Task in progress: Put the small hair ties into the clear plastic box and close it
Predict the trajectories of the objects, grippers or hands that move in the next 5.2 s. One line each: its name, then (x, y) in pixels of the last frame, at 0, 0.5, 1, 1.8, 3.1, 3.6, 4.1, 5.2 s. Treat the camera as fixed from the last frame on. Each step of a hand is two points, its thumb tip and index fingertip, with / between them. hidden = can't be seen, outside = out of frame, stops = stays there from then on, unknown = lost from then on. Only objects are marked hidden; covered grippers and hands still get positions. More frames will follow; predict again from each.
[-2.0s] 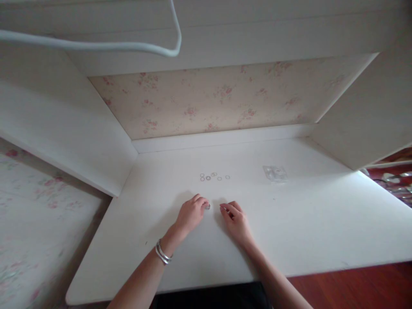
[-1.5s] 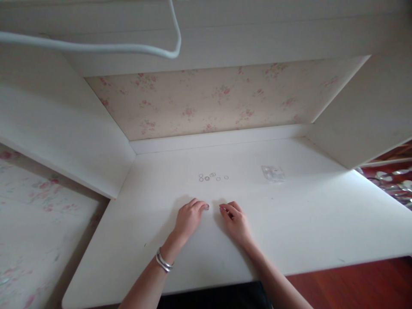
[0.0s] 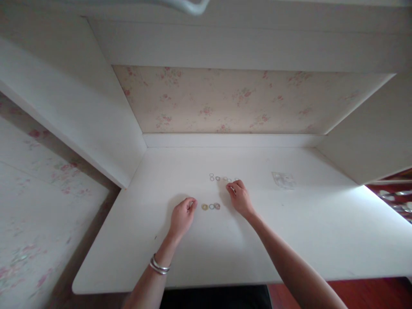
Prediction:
small pink hair tie: (227, 187) (217, 206) (217, 207) (220, 205) hidden hidden hidden hidden
small blue hair tie: (211, 175) (211, 175) (211, 175) (211, 175) (214, 177) (212, 204) (212, 208) hidden
left hand: (196, 202)/(196, 203) (197, 204)/(197, 204) (197, 204)/(198, 204) (197, 205)/(197, 205) (196, 204)/(197, 205) (197, 206)/(197, 206) (197, 206)/(198, 206) (222, 178)/(221, 177)
right hand: (229, 187)/(226, 188) (222, 208)/(217, 208) (220, 209)/(216, 207) (224, 197)/(221, 197) (215, 176)/(214, 178) (214, 202)/(213, 205) (220, 200)/(218, 202) (247, 212)/(242, 214)

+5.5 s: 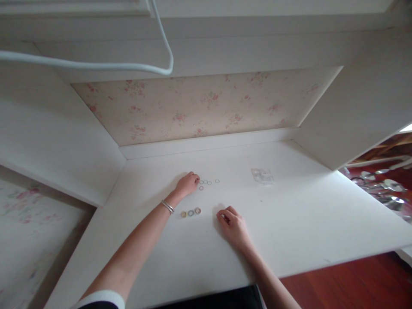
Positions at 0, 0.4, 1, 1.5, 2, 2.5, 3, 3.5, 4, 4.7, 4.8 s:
small blue hair tie: (199, 181) (201, 182) (192, 195) (191, 211) (189, 214) hidden hidden hidden hidden hidden hidden
small blue hair tie: (201, 188) (201, 188) (201, 188) (201, 188) (201, 188) (201, 198) (187, 215) (185, 215) hidden hidden hidden
small blue hair tie: (193, 186) (193, 186) (193, 186) (193, 186) (193, 186) (193, 186) (193, 186) (193, 186) (193, 186) (192, 193) (191, 198)
left hand: (199, 180)/(199, 182) (200, 183)/(200, 184) (192, 197)/(193, 199) (191, 208)/(191, 212) (184, 206)/(185, 207) (168, 219)/(170, 219) (165, 219)/(168, 220) (165, 219)/(168, 220) (185, 200)/(187, 200) (190, 195)/(192, 196) (190, 198)/(191, 200)
right hand: (220, 214)/(217, 217) (221, 214)/(218, 217) (219, 216)/(216, 219) (218, 216)/(215, 219) (212, 210)/(208, 209) (203, 199)/(202, 202) (188, 217)/(188, 218) (193, 215)/(192, 216) (211, 216)/(209, 216) stops

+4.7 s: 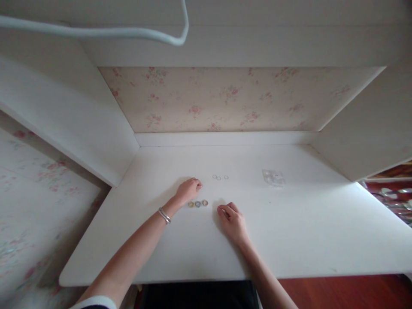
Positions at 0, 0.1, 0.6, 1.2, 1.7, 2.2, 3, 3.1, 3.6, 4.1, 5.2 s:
small blue hair tie: (201, 185) (200, 190) (199, 204) (197, 203) hidden hidden hidden hidden hidden hidden hidden
small green hair tie: (214, 177) (214, 177) (214, 177) (214, 177) (214, 178) (214, 188) (212, 202) stops
small green hair tie: (218, 179) (218, 179) (218, 179) (218, 179) (218, 179) (218, 179) (218, 179) (218, 179) (220, 178) (215, 184) (212, 202)
left hand: (200, 186)/(201, 188) (200, 189)/(201, 191) (198, 206)/(200, 208) (182, 205)/(183, 206) (180, 210)/(182, 212) (179, 210)/(181, 212) (182, 208)/(183, 210) (188, 206)/(188, 208) (220, 183)/(221, 181) (215, 187)/(216, 189) (196, 190)/(197, 191)
right hand: (221, 209)/(217, 210) (221, 209)/(217, 210) (221, 209)/(216, 210) (218, 204)/(215, 205) (212, 181)/(213, 178) (213, 190)/(211, 191) (224, 205)/(220, 205) (229, 205)/(225, 206) (231, 206)/(226, 208) (231, 205)/(225, 207) (229, 198)/(225, 195)

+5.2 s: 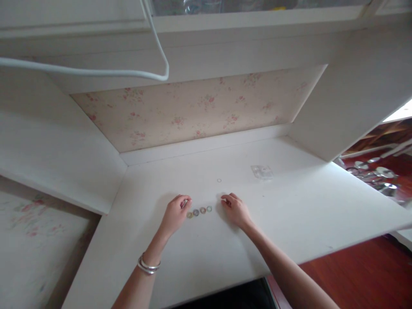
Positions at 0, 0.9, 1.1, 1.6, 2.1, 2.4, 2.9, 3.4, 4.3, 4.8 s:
clear plastic box: (262, 173) (262, 173) (262, 173) (262, 173) (262, 173) (262, 173) (262, 173) (256, 174) (191, 212) (194, 213)
clear plastic lid: (262, 170) (262, 170) (262, 170) (262, 170) (262, 170) (262, 170) (262, 170) (256, 171) (193, 209) (196, 210)
small green hair tie: (219, 180) (218, 193) (211, 203) (207, 209) stops
left hand: (191, 200)/(192, 201) (169, 212)/(172, 211) (168, 212)/(172, 211) (168, 211)/(171, 211) (167, 210)/(170, 210) (167, 210)/(170, 209) (168, 211)/(170, 210) (170, 212)/(173, 212) (199, 224)/(185, 201) (202, 227)/(189, 204)
right hand: (224, 201)/(220, 199) (218, 196)/(215, 195) (211, 206)/(209, 205) (207, 212)/(204, 210) (208, 212)/(205, 211) (211, 209)/(208, 208) (257, 177)/(265, 170) (254, 175)/(262, 169) (196, 222)/(193, 209) (199, 222)/(197, 210)

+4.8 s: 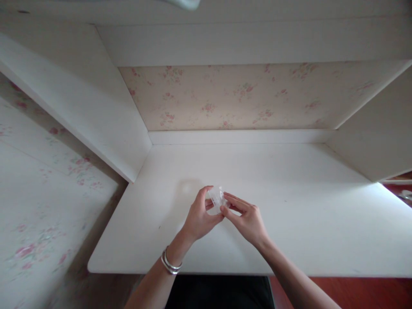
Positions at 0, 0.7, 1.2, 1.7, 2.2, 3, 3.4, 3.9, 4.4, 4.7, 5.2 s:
clear plastic box: (216, 199) (216, 208) (215, 207) (211, 207) (201, 182) (211, 179) (215, 183) stops
clear plastic lid: (219, 197) (218, 204) (217, 203) (232, 185) (259, 185) (264, 191) stops
left hand: (226, 213)/(215, 189) (207, 197)/(225, 199) (213, 203)/(223, 202) (206, 204)/(220, 197) (200, 182)/(199, 174) (209, 183)/(208, 179) (208, 185)/(209, 180) (202, 190)/(203, 187) (206, 203)/(208, 201) (206, 203)/(208, 204) (202, 200)/(205, 200)
right hand: (224, 208)/(222, 197) (221, 220)/(218, 191) (223, 216)/(215, 196) (243, 179)/(234, 185) (267, 180)/(264, 183) (272, 191)/(273, 189) (245, 204)/(241, 201) (230, 203)/(226, 202) (231, 203)/(227, 203) (229, 203)/(225, 202) (228, 193)/(225, 193)

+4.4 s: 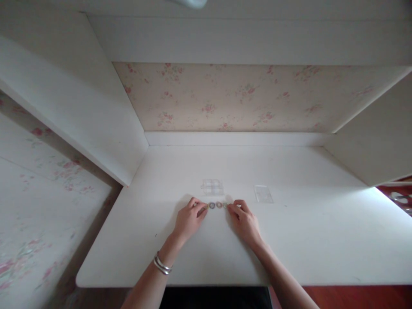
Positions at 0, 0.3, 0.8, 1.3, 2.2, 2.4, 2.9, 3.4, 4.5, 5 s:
small green hair tie: (226, 205) (225, 205) (227, 199) (219, 183) hidden hidden hidden hidden hidden hidden
right hand: (232, 210)/(227, 209) (230, 210)/(225, 209) (229, 200)/(226, 199) (220, 183)/(218, 184) (230, 209)/(225, 209) (230, 204)/(226, 205) (222, 184)/(220, 185) (231, 209)/(228, 210) (228, 202)/(226, 205) (223, 185)/(220, 186)

